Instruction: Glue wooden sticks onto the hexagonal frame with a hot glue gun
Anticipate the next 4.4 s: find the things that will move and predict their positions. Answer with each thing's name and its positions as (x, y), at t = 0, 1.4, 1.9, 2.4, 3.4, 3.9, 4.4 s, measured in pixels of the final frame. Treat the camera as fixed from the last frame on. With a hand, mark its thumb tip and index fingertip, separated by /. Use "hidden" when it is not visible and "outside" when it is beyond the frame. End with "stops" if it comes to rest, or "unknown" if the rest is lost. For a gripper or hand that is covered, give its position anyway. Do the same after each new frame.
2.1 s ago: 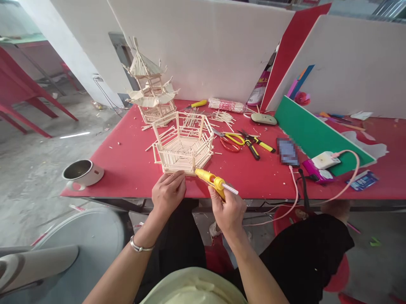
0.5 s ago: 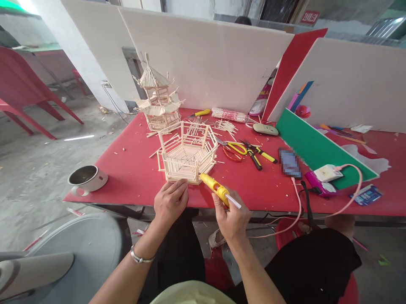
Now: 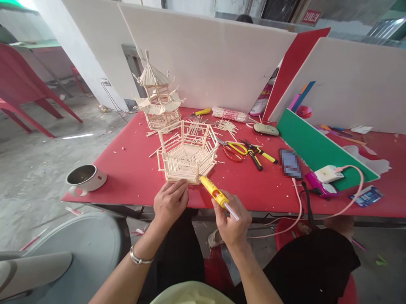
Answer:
yellow hot glue gun: (216, 193) (217, 193) (224, 193) (245, 181) (248, 179) stops
hexagonal wooden stick frame: (189, 156) (189, 156) (189, 156) (189, 156) (189, 156) (180, 159) (180, 159)
left hand: (185, 190)/(191, 185) (185, 190)/(191, 185) (184, 190)/(189, 185) (171, 196)/(177, 193) (149, 164)/(148, 144) (144, 180)/(141, 159) (148, 191)/(150, 171)
right hand: (217, 202)/(220, 192) (217, 201)/(221, 193) (223, 202)/(225, 198) (248, 189)/(242, 191) (211, 189)/(215, 171) (207, 162)/(206, 155) unknown

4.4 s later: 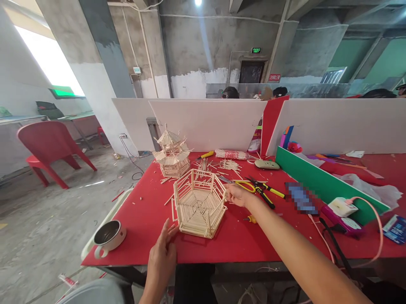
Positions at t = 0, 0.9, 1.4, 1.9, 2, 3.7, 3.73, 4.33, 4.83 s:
red and yellow scissors: (242, 184) (242, 184) (242, 184) (242, 184) (242, 184) (264, 169) (265, 169) (282, 175) (255, 181)
left hand: (170, 243)/(171, 219) (177, 243)/(183, 229) (181, 241)/(185, 233) (181, 241)/(185, 234) (181, 240)/(185, 235) (243, 195)/(246, 198) (243, 192)/(246, 195) (242, 180)/(237, 178) (237, 182)/(237, 184)

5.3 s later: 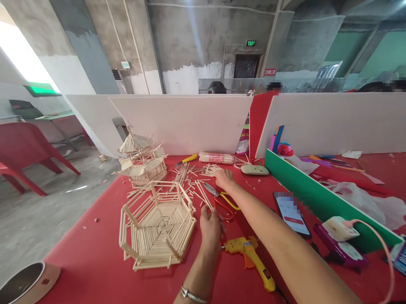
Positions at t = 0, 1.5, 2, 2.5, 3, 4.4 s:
thin wooden stick: (202, 195) (135, 260) (140, 263) (206, 256) (204, 245) (203, 235)
thin wooden stick: (206, 195) (141, 257) (145, 260) (209, 254) (208, 250) (205, 236)
thin wooden stick: hidden (168, 238) (167, 238) (229, 266) (229, 284) hidden
left hand: (216, 204)/(214, 207) (154, 299)/(160, 286) (158, 303)/(162, 296) (198, 294)/(202, 286) (205, 276)/(204, 281) (201, 266)/(199, 263)
right hand: (214, 180)/(217, 175) (175, 236)/(181, 239) (171, 237)/(182, 237) (221, 274)/(224, 287) outside/(224, 301) (241, 203)/(244, 197)

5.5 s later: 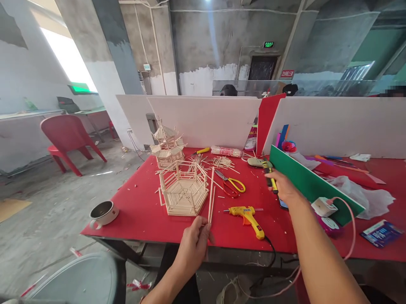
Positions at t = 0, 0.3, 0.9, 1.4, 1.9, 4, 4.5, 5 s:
black and yellow cutting pliers: (270, 173) (259, 196) (222, 236) (220, 213) (211, 207) hidden (227, 200) (222, 194)
thin wooden stick: (211, 196) (197, 218) (164, 227) (171, 216) (186, 216) (190, 204) (196, 198) (194, 195)
left hand: (210, 225)/(210, 234) (209, 232)/(204, 238) (194, 228)/(194, 231) (170, 215)/(171, 217) (186, 224)/(186, 216) (190, 210)/(188, 207) (191, 206)/(189, 205) (191, 203)/(189, 202)
right hand: (262, 175)/(264, 170) (275, 210)/(244, 188) (203, 234)/(213, 230) (208, 211)/(217, 209) (199, 204)/(208, 202) unknown

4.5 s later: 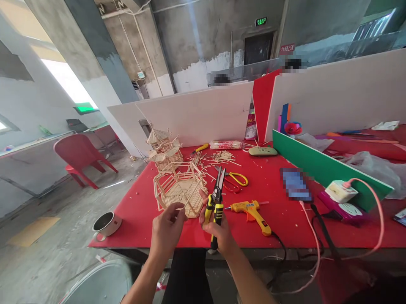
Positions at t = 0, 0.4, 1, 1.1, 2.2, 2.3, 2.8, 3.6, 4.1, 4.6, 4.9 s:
black and yellow cutting pliers: (216, 201) (211, 195) (209, 194) (209, 194) (209, 193) (209, 193) (210, 193) (218, 216) (214, 236) (214, 245) (213, 247)
thin wooden stick: (190, 200) (188, 197) (187, 197) (187, 197) (189, 192) (188, 192) (189, 192) (193, 192) (209, 202) (211, 210) (211, 213)
left hand: (184, 209)/(184, 209) (185, 206)/(184, 205) (182, 206)/(184, 201) (182, 206)/(183, 202) (182, 200)/(183, 203) (182, 200)/(183, 203) (183, 199)/(183, 204) (185, 201)/(187, 206) (198, 215)/(199, 223) (196, 224)/(198, 231) (195, 226)/(199, 233)
right hand: (205, 226)/(202, 202) (201, 220)/(199, 199) (199, 219)/(197, 196) (199, 219)/(196, 198) (199, 218)/(199, 195) (199, 218)/(199, 195) (199, 217)/(196, 197) (209, 244)/(207, 226) (219, 273)/(208, 234) (221, 286)/(208, 245) (219, 288)/(208, 245)

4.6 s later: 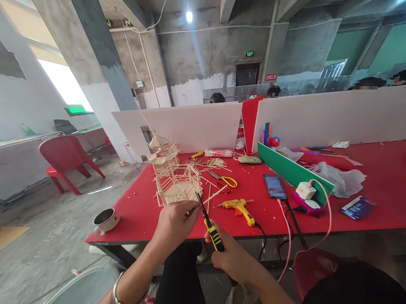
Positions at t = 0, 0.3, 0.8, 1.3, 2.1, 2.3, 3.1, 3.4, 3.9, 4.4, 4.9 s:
yellow hot glue gun: (239, 206) (239, 206) (239, 206) (239, 206) (239, 206) (239, 206) (239, 206) (237, 206) (234, 206) (243, 206) (229, 194)
black and yellow cutting pliers: (211, 226) (210, 227) (214, 223) (213, 223) (214, 231) (215, 231) (241, 180) stops
thin wooden stick: (209, 198) (209, 200) (210, 200) (208, 199) (190, 206) (186, 208) (183, 209) (187, 203) (187, 201) (190, 199) (175, 203)
left hand: (197, 208)/(198, 215) (197, 209)/(199, 216) (202, 206)/(198, 220) (200, 206)/(199, 218) (195, 206)/(195, 211) (191, 202)/(193, 202) (188, 208)/(186, 211) (194, 199)/(194, 204) (186, 204)/(188, 205) (187, 203)/(189, 205) (169, 208)/(173, 208)
right hand: (216, 259)/(205, 230) (214, 260)/(205, 230) (218, 253)/(209, 219) (218, 253)/(209, 227) (216, 261)/(205, 245) (216, 254)/(205, 249) (239, 184)/(245, 180) (211, 187)/(213, 194) (228, 203)/(228, 200) (240, 212)/(242, 214) (216, 204)/(222, 204)

